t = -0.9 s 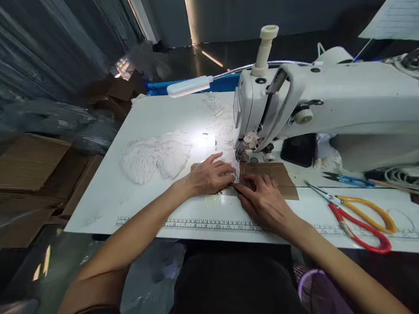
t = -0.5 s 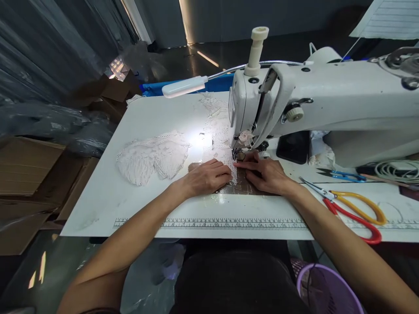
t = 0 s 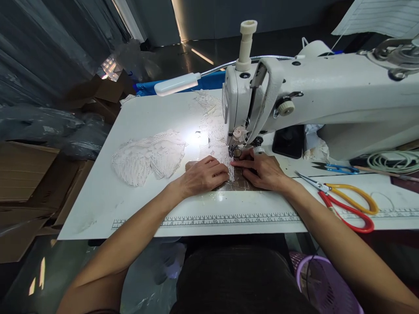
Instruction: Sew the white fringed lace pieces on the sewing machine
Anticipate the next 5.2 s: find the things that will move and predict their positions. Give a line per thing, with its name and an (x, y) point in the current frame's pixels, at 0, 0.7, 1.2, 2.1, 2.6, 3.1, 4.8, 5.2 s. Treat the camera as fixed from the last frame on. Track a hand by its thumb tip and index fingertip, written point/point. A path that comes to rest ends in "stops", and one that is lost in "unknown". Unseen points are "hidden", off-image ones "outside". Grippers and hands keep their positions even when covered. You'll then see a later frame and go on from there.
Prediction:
white fringed lace piece: (224, 159) (219, 153) (218, 150) (215, 143) (214, 140) (214, 139) stops
white fringed lace piece: hidden hidden hidden hidden hidden hidden (133, 165) (203, 190)
left hand: (225, 175)/(227, 179) (223, 185)/(228, 179) (224, 183)/(228, 173) (225, 174)/(229, 164) (227, 174)/(230, 157) (228, 173)/(230, 154) (113, 155)/(118, 152) (201, 192)/(204, 180)
right hand: (243, 170)/(231, 164) (241, 172)/(230, 166) (240, 169)/(230, 161) (241, 169)/(231, 160) (247, 158)/(242, 161) (245, 161)/(242, 158) (245, 171)/(240, 164) (229, 197)/(219, 171)

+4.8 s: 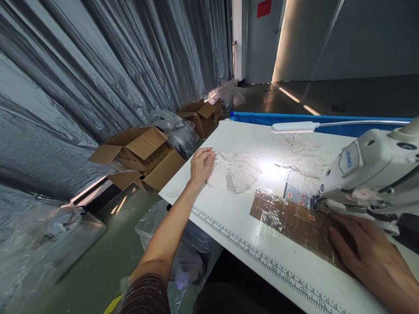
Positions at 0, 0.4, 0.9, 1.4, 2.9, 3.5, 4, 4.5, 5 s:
white fringed lace piece: (219, 167) (280, 221) (326, 234) (326, 231) (294, 223) stops
left hand: (213, 155)/(215, 155) (278, 222)/(285, 213) (286, 211)/(293, 194) (301, 240)/(314, 229) (300, 218)/(289, 190) (292, 217)/(290, 195) (293, 217)/(291, 196) (292, 217)/(289, 196) (292, 213)/(288, 192)
right hand: (333, 232)/(326, 218) (307, 247)/(306, 213) (351, 238)/(340, 237) (350, 230)/(352, 229) (323, 235)/(307, 217) (327, 249)/(306, 225) stops

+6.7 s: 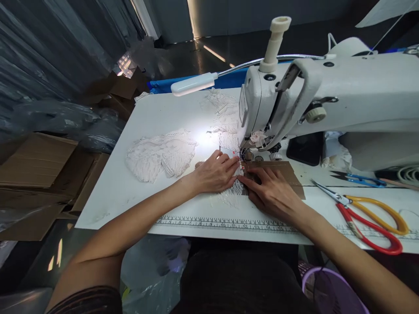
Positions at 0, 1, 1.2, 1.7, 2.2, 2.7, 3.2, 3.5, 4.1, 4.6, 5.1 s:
white fringed lace piece: (232, 180) (233, 176) (233, 176) (234, 174) (234, 170) (227, 164) (234, 164) (236, 167) (233, 168) (236, 163) (236, 162)
left hand: (237, 177)/(239, 164) (236, 172)/(241, 159) (238, 173)/(241, 165) (237, 174)/(241, 165) (238, 168)/(240, 158) (229, 134)/(229, 130) (237, 184)/(235, 179) (238, 181)/(235, 179) (244, 181)/(241, 171) (238, 174)/(240, 175) (239, 180)/(241, 180)
right hand: (252, 188)/(239, 177) (250, 182)/(239, 171) (250, 183)/(240, 172) (250, 179)/(239, 168) (252, 177)/(240, 163) (253, 181)/(241, 166) (266, 186)/(255, 172) (248, 185)/(242, 172) (244, 178)/(242, 175) (251, 182)/(240, 177) (256, 178)/(244, 171)

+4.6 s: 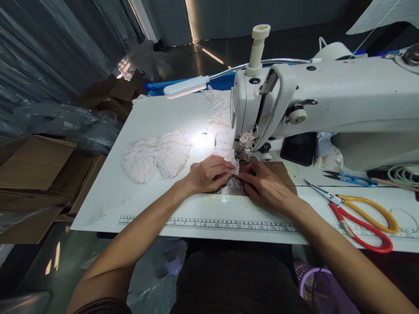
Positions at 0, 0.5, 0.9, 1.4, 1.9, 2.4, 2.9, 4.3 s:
white fringed lace piece: (230, 164) (230, 164) (229, 165) (228, 165) (227, 159) (226, 154) (224, 151) (220, 140)
left hand: (232, 175)/(234, 176) (233, 181)/(235, 181) (234, 182)/(233, 184) (231, 194)/(232, 188) (232, 196)/(232, 186) (231, 190)/(234, 176) (232, 188)/(235, 170) (234, 183)/(235, 159)
right hand: (245, 183)/(234, 178) (250, 179)/(238, 172) (246, 179)/(236, 169) (247, 181)/(235, 175) (246, 181)/(235, 175) (246, 173)/(236, 165) (246, 174)/(236, 164) (247, 166)/(248, 156)

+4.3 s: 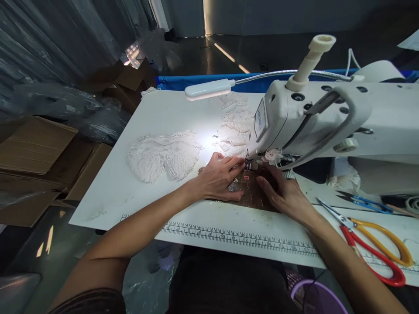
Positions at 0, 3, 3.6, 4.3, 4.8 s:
white fringed lace piece: hidden (242, 236) (254, 209) (256, 197) (226, 196)
left hand: (244, 193)/(247, 167) (255, 248)/(261, 217) (234, 201)/(227, 195) (240, 208)/(238, 197) (231, 194)/(226, 175)

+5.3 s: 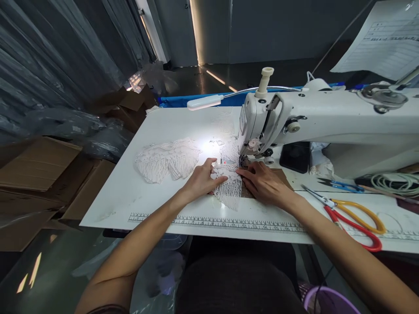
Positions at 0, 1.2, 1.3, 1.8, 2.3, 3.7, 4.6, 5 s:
left hand: (227, 178)/(218, 162) (225, 174)/(215, 162) (225, 174)/(215, 162) (223, 174)/(215, 163) (223, 175)/(214, 163) (230, 179)/(230, 173) (221, 170)/(216, 175) (220, 170)/(215, 175)
right hand: (245, 181)/(236, 173) (250, 188)/(237, 181) (250, 192)/(236, 185) (249, 191)/(235, 184) (249, 191)/(235, 184) (249, 192)/(236, 184) (251, 192)/(238, 188) (251, 192)/(239, 188)

